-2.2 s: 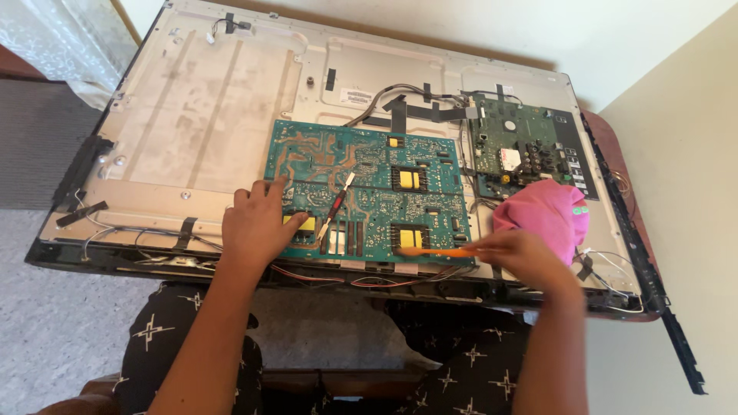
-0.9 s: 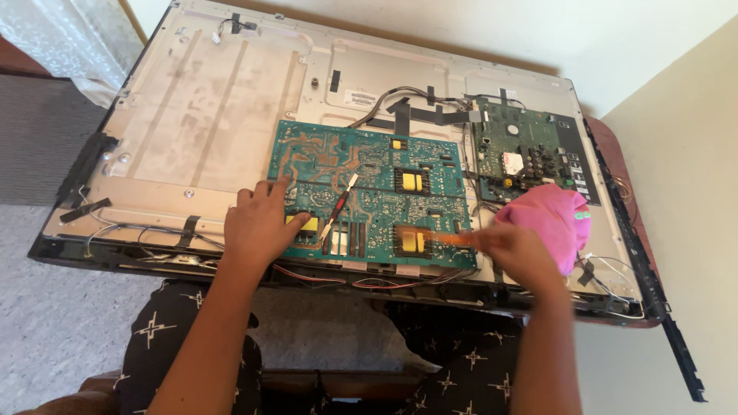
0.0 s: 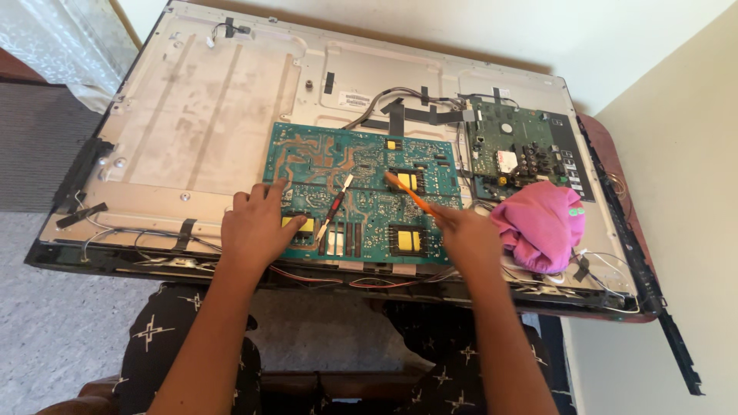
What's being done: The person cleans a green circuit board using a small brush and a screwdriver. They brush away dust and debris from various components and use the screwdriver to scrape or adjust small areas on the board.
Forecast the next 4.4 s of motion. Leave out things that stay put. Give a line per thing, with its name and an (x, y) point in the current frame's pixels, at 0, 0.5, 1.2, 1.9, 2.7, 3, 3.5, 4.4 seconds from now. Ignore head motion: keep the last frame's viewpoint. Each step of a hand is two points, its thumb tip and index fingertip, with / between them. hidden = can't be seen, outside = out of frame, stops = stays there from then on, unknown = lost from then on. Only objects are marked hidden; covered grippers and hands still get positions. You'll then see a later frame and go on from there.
orange toothbrush: (419, 201) (415, 193) (447, 215) (446, 197) (418, 207) (450, 206) (457, 197) (416, 211)
left hand: (304, 221)/(280, 180) (303, 222)/(279, 181) (303, 224)/(281, 184) (302, 224)/(280, 184) (302, 224)/(280, 182) (301, 223)/(281, 183) (301, 222)/(282, 181) (339, 228)/(325, 195)
right hand: (436, 219)/(434, 205) (427, 210)/(427, 199) (465, 232)/(464, 223) (464, 217)/(463, 202) (444, 222)/(433, 209) (476, 219)/(468, 209) (472, 208)/(476, 201) (434, 217)/(437, 211)

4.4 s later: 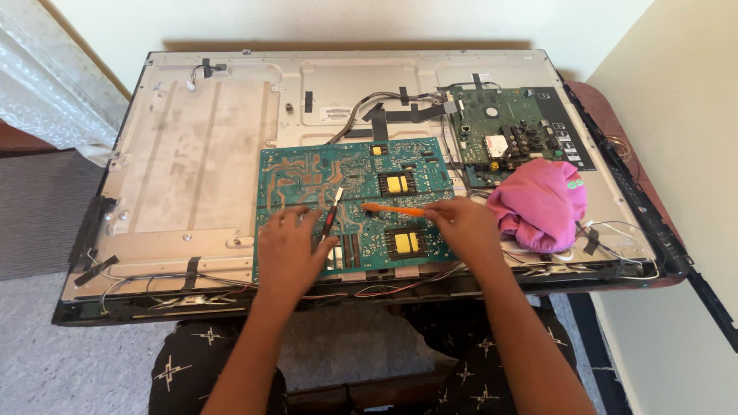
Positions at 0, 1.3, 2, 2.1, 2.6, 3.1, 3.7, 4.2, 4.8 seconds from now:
orange toothbrush: (409, 211) (439, 202) (443, 205) (443, 205) (437, 186) (438, 185) (471, 161) (461, 176) (472, 190)
red and black screwdriver: (330, 219) (323, 209) (329, 203) (328, 197) (316, 180) (305, 169) (310, 184) (332, 208) (460, 165)
left hand: (336, 241)/(317, 212) (308, 215)/(306, 218) (314, 208)/(314, 203) (309, 204)/(312, 199) (291, 196)/(295, 186) (287, 195)/(288, 178) (276, 193)/(283, 189) (308, 204)/(312, 199) (334, 218)/(332, 197)
right hand: (428, 214)/(431, 207) (453, 207)/(455, 200) (459, 209)/(462, 199) (458, 209)/(461, 199) (455, 195)/(454, 184) (457, 194)/(457, 184) (487, 199)/(480, 181) (465, 204)/(459, 187) (479, 176)/(473, 192)

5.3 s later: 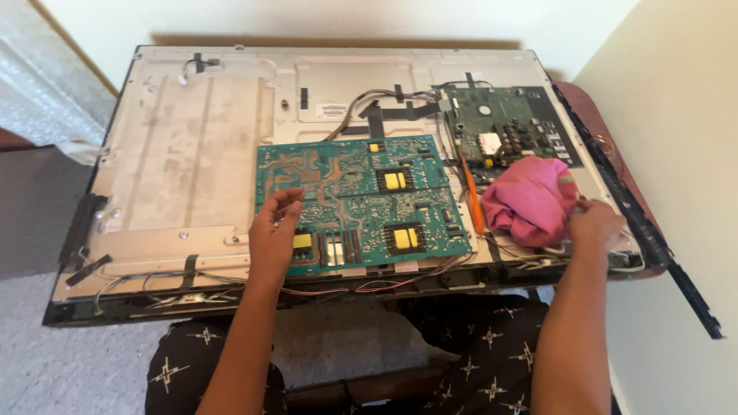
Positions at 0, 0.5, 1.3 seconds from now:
orange toothbrush: (473, 196) (466, 168) (368, 223)
left hand: (300, 203)/(301, 193) (285, 209)/(273, 190) (299, 243)/(264, 204)
right hand: (584, 214)/(581, 198) (463, 187)/(461, 178) (393, 241)/(375, 224)

